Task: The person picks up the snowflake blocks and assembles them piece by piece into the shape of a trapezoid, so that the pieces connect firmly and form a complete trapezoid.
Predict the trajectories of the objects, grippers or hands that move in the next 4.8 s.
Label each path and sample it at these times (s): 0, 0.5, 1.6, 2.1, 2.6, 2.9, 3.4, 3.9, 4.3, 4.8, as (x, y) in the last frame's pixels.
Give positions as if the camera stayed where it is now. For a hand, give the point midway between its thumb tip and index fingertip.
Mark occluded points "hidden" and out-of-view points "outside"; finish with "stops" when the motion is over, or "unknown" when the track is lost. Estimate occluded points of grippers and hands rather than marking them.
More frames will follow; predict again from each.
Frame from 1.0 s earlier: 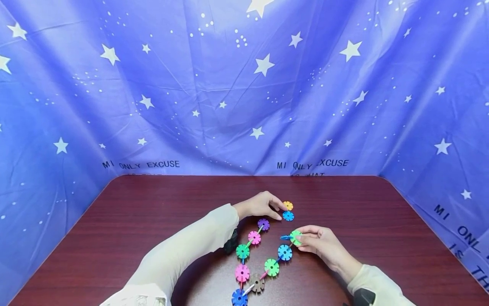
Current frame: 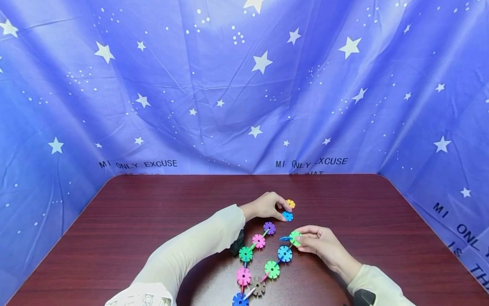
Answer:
multicolored snowflake block chain: (272, 269) (270, 267) (264, 263) (264, 262) (264, 262) (263, 261) (258, 258) (257, 259) (260, 260) (263, 260)
light blue snowflake block: (287, 217) (271, 214) (265, 232) (266, 231) (268, 232) (267, 230) (269, 230) (269, 231) (272, 232) (275, 234)
left hand: (293, 218) (277, 217) (272, 234) (273, 234) (275, 234) (275, 232) (274, 228) (275, 229) (269, 222) (272, 201)
right hand: (298, 237) (297, 235) (292, 231) (292, 231) (292, 230) (290, 229) (282, 230) (282, 231) (284, 233) (288, 234)

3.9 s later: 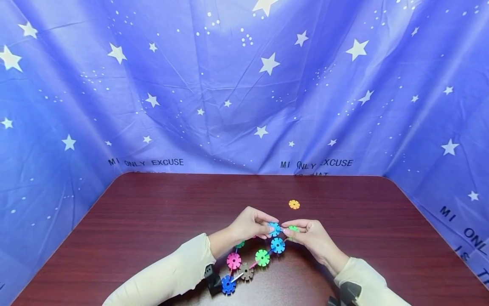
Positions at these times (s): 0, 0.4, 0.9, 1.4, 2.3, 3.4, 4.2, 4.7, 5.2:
multicolored snowflake block chain: (262, 258) (264, 258) (268, 258) (270, 259) (276, 262) (262, 258) (261, 257) (256, 254) (257, 254)
light blue snowflake block: (274, 229) (277, 231) (280, 233) (282, 234) (285, 235) (273, 230) stops
orange snowflake block: (294, 204) (294, 204) (294, 204) (294, 204) (289, 207) (258, 226) stops
left hand: (280, 228) (274, 221) (277, 201) (295, 203) (293, 209) (263, 225) (264, 227) stops
right hand: (286, 230) (289, 233) (293, 234) (296, 234) (298, 235) (285, 231) (284, 229) stops

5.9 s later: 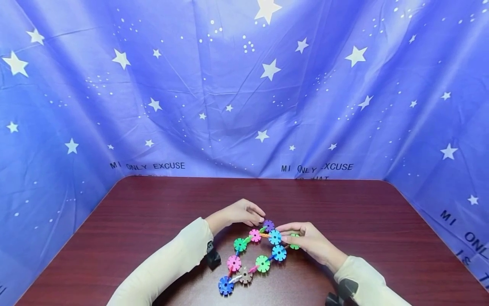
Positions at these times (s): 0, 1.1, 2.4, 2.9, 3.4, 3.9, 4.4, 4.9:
multicolored snowflake block chain: (263, 263) (267, 270) (273, 274) (274, 275) (274, 274) (270, 271) (275, 241) (262, 226)
light blue snowflake block: (274, 237) (276, 241) (279, 241) (281, 242) (282, 242) (282, 241) (297, 224) (286, 215)
orange snowflake block: (264, 235) (267, 238) (270, 237) (272, 239) (273, 238) (273, 235) (292, 216) (282, 206)
left hand: (267, 220) (259, 225) (263, 234) (267, 235) (269, 234) (270, 230) (248, 216) (244, 217)
right hand: (282, 236) (272, 240) (275, 239) (276, 241) (278, 240) (278, 238) (295, 218) (290, 207)

